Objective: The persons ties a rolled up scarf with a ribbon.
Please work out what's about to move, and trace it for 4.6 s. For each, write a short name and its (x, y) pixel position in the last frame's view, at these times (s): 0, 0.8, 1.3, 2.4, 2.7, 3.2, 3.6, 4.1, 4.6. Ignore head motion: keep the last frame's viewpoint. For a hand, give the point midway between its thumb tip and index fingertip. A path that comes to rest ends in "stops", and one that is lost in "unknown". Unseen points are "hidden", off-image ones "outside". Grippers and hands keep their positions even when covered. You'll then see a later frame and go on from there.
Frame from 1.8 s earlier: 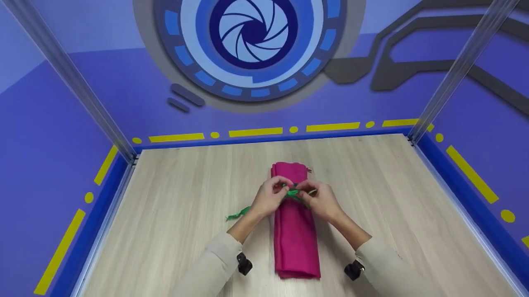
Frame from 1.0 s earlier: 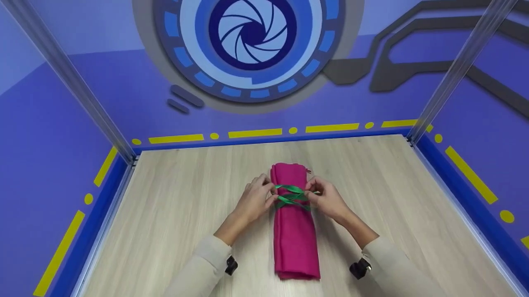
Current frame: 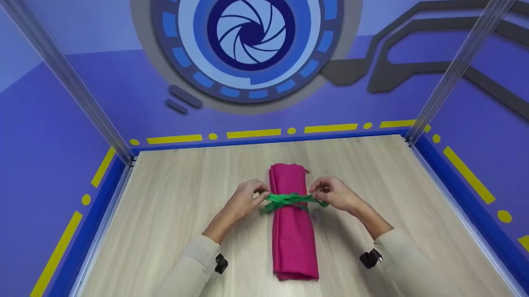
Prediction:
left hand: (273, 197) (263, 198) (256, 201) (247, 212) (244, 213) (244, 211) (248, 211) (247, 208) (251, 214)
right hand: (315, 198) (321, 196) (330, 199) (341, 210) (342, 210) (342, 211) (339, 212) (340, 202) (337, 209)

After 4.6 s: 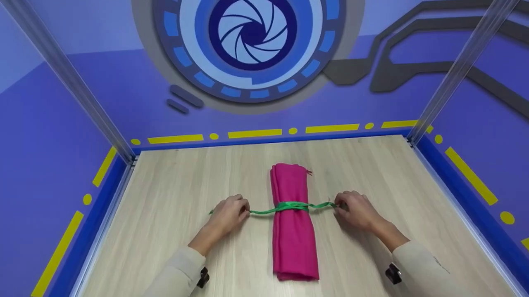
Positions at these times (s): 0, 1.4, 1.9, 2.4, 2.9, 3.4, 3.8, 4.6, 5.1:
left hand: (252, 214) (277, 217) (282, 213) (280, 208) (280, 196) (281, 191) (280, 192) (280, 191) (285, 190)
right hand: (338, 210) (321, 211) (320, 209) (320, 203) (322, 194) (315, 190) stops

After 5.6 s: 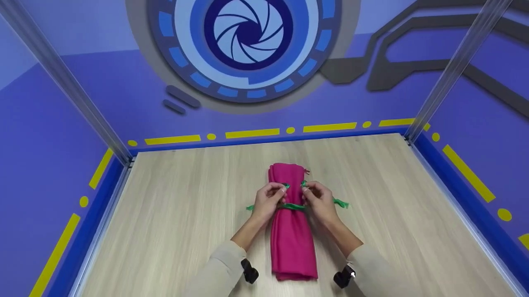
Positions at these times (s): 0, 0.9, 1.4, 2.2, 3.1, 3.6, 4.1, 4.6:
right hand: (306, 191) (299, 191) (295, 195) (292, 197) (300, 200) (300, 197) (300, 196) (301, 193)

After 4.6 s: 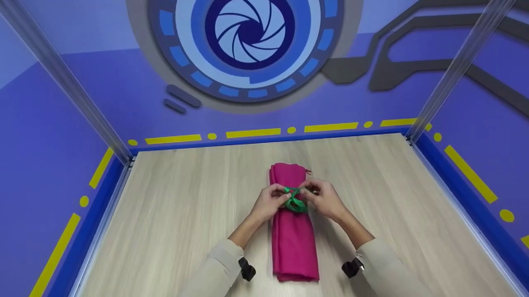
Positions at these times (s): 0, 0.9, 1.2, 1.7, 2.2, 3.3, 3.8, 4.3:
right hand: (302, 193) (301, 198) (298, 204) (297, 202) (299, 203) (300, 194) (305, 195) (306, 192)

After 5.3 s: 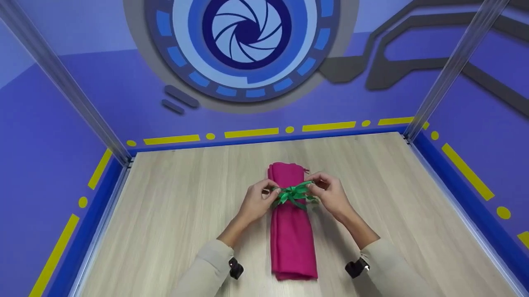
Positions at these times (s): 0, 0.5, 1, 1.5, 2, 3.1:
green ribbon: (293, 195) (292, 193) (291, 192) (291, 191) (289, 196) (287, 204)
left hand: (283, 192) (281, 191) (278, 191) (274, 190) (262, 194) (247, 207)
right hand: (309, 186) (311, 185) (312, 186) (318, 189) (322, 194) (335, 207)

